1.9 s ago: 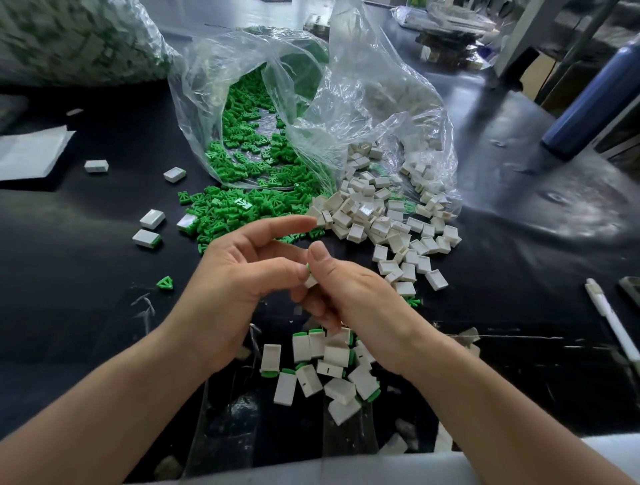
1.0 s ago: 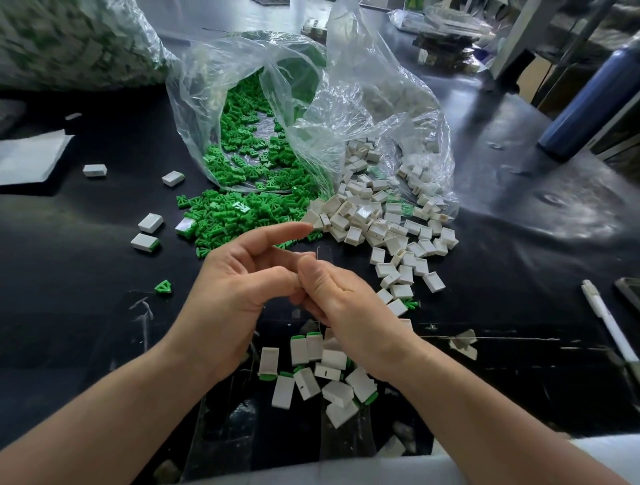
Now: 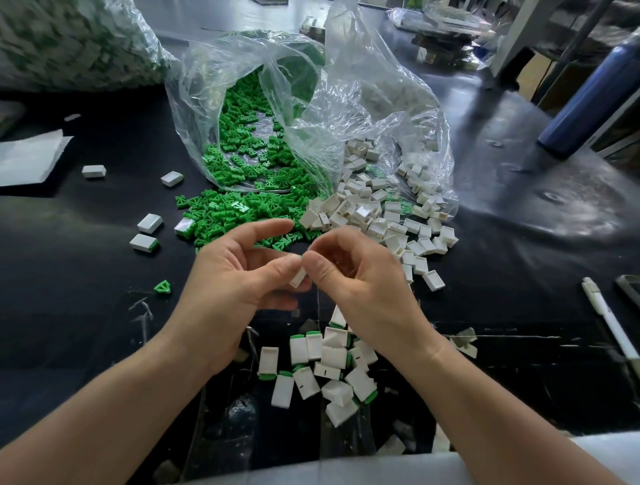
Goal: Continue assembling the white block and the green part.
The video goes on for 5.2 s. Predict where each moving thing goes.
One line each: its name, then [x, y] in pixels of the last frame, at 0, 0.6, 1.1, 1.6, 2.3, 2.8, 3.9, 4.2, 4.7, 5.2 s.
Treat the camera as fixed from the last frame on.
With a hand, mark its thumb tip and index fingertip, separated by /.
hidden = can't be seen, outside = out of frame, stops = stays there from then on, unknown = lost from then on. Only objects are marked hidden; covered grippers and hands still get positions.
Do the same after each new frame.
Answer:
white block with green cap: [298, 277] [442, 426] stops
white block: [353, 234] [354, 234] [319, 237] [277, 248] [291, 257] [296, 264] [299, 286] [297, 295] [305, 263] [310, 269]
green plastic clip: hidden hidden [291, 262] [291, 262] [300, 260] [307, 259] [304, 283] [303, 293] [316, 258] [316, 264]
left hand: [304, 262]/[301, 222] [328, 281]/[329, 255] [299, 267]/[297, 218] [284, 249]/[277, 218] [299, 259]/[296, 234] [304, 265]/[301, 242] [309, 293]/[311, 243] [304, 304]/[316, 251] [313, 276]/[313, 228] [313, 279]/[318, 233]
right hand: [295, 247]/[299, 261] [349, 229]/[351, 204] [312, 239]/[310, 233] [295, 263]/[283, 238] [305, 267]/[312, 264] [307, 255]/[303, 250] [304, 277]/[316, 296] [302, 288]/[317, 301] [336, 222]/[320, 278] [319, 236]/[292, 293]

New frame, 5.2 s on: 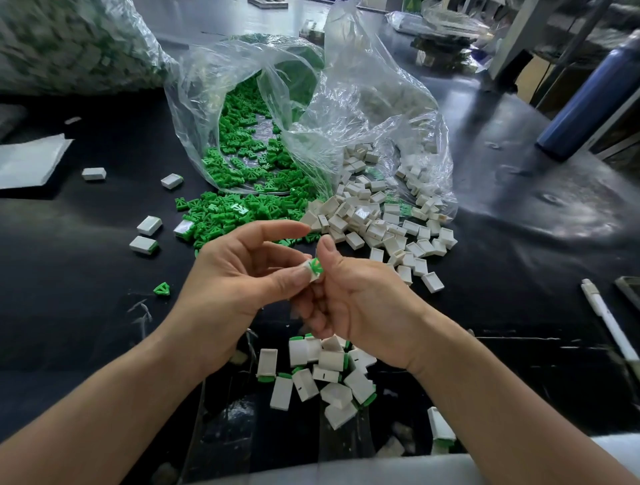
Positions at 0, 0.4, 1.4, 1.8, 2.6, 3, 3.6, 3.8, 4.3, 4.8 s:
white block: [309, 271] [310, 276] [307, 279] [304, 283] hidden hidden hidden [311, 276] [309, 272] [381, 347]
green plastic clip: [315, 266] [312, 267] [305, 268] hidden hidden hidden hidden [315, 263] [311, 257] [373, 334]
left hand: [312, 280]/[317, 235] [318, 283]/[320, 238] [306, 275]/[324, 236] [308, 282]/[320, 237] [303, 285]/[321, 244] [302, 287]/[320, 245] [304, 284]/[318, 240] [311, 272]/[313, 231] [304, 270]/[307, 239] [324, 283]/[325, 262]
right hand: [318, 238]/[291, 295] [305, 249]/[293, 301] [307, 247]/[285, 302] [298, 252]/[293, 303] [292, 254]/[272, 282] [293, 257]/[273, 286] [292, 250]/[274, 302] [324, 226]/[281, 305] [361, 206]/[356, 241] [348, 236]/[346, 220]

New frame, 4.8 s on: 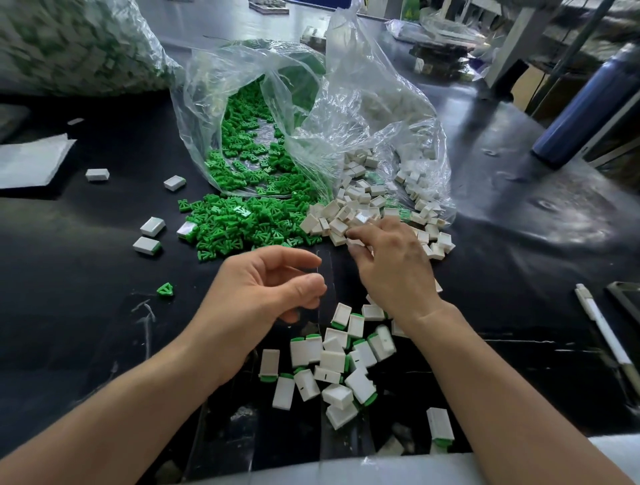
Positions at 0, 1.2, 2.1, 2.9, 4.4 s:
white block: [354, 241] [261, 236] [269, 241] [278, 248] [300, 271]
green plastic clip: hidden hidden [304, 287] [307, 290] [307, 269]
left hand: [327, 284]/[327, 264] [268, 243]/[257, 215] [275, 247]/[268, 222] [283, 252]/[282, 235] [313, 277]/[306, 256]
right hand: [349, 239]/[347, 224] [300, 252]/[298, 251] [302, 278]/[290, 268] [306, 281]/[293, 279] [305, 264]/[296, 260]

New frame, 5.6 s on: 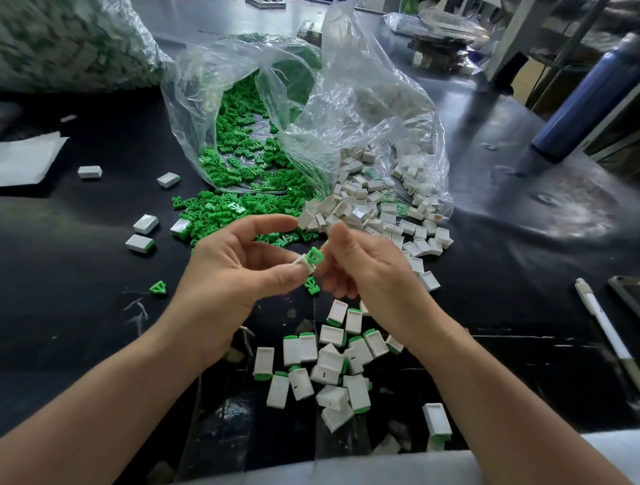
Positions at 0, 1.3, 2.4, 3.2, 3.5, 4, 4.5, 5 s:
white block: [303, 264] [304, 262] [304, 272] [295, 274] [292, 275] [292, 275] [295, 270] [299, 264]
green plastic clip: [314, 257] [309, 259] [302, 262] hidden hidden hidden hidden [300, 252]
left hand: [312, 277]/[307, 224] [324, 276]/[310, 220] [316, 280]/[316, 231] [301, 278]/[316, 235] [301, 280]/[314, 235] [298, 281]/[313, 237] [300, 279]/[314, 236] [298, 261]/[295, 219]
right hand: [326, 225]/[313, 276] [310, 235]/[293, 289] [308, 241]/[291, 292] [290, 249]/[293, 283] [292, 247]/[270, 271] [289, 249]/[268, 266] [290, 244]/[279, 285] [308, 235]/[307, 260]

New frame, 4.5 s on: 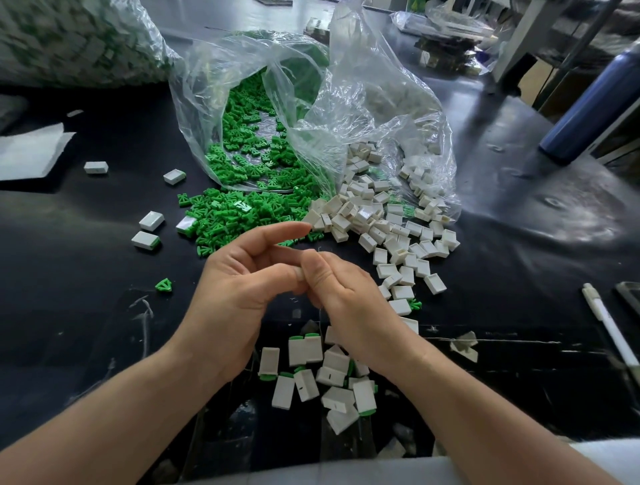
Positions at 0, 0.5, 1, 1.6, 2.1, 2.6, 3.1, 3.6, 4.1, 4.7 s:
white block: [302, 270] [306, 265] [306, 274] [304, 277] [345, 367] stops
green plastic clip: hidden [308, 253] [311, 270] [311, 276] [356, 378] stops
white block: [367, 242] hidden hidden hidden [368, 242] [319, 258] [290, 265] [293, 267] [304, 272] [303, 272]
green plastic clip: hidden [318, 288] [318, 288] [318, 288] [318, 288] [318, 288] [314, 285] [326, 275] [312, 265] [310, 270]
left hand: [308, 280]/[324, 236] [307, 262]/[304, 220] [317, 278]/[308, 225] [319, 284]/[313, 238] [318, 275]/[322, 259] [307, 281]/[308, 235] [298, 272]/[298, 242] [308, 275]/[311, 258] [313, 280]/[313, 257] [314, 272]/[309, 252]
right hand: [298, 244]/[286, 285] [316, 235]/[314, 260] [306, 263]/[311, 270] [340, 234]/[339, 240] [360, 239]/[370, 228] [323, 254]/[319, 250] [311, 273]/[300, 255] [309, 276]/[315, 269] [309, 260]/[313, 256] [307, 264]/[314, 285]

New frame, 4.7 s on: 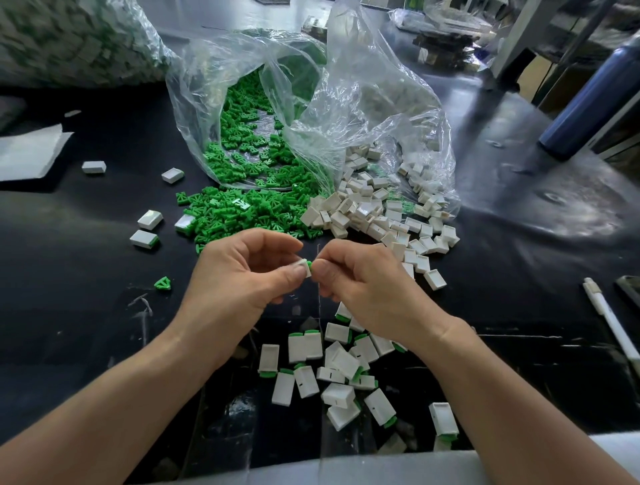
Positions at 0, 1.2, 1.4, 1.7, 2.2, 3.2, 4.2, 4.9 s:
green plastic clip: [309, 266] [316, 263] [325, 259] [322, 257] [319, 261] hidden hidden [313, 263]
left hand: [313, 268]/[308, 248] [320, 279]/[315, 230] [320, 276]/[319, 229] [320, 274]/[320, 229] [318, 277]/[318, 236] [322, 268]/[318, 205] [318, 272]/[311, 198] [319, 280]/[313, 218]
right hand: [306, 260]/[313, 282] [309, 246]/[323, 281] [335, 222]/[304, 283] [326, 225]/[294, 290] [313, 229]/[296, 287] [305, 236]/[248, 276] [309, 242]/[247, 266] [313, 242]/[263, 275]

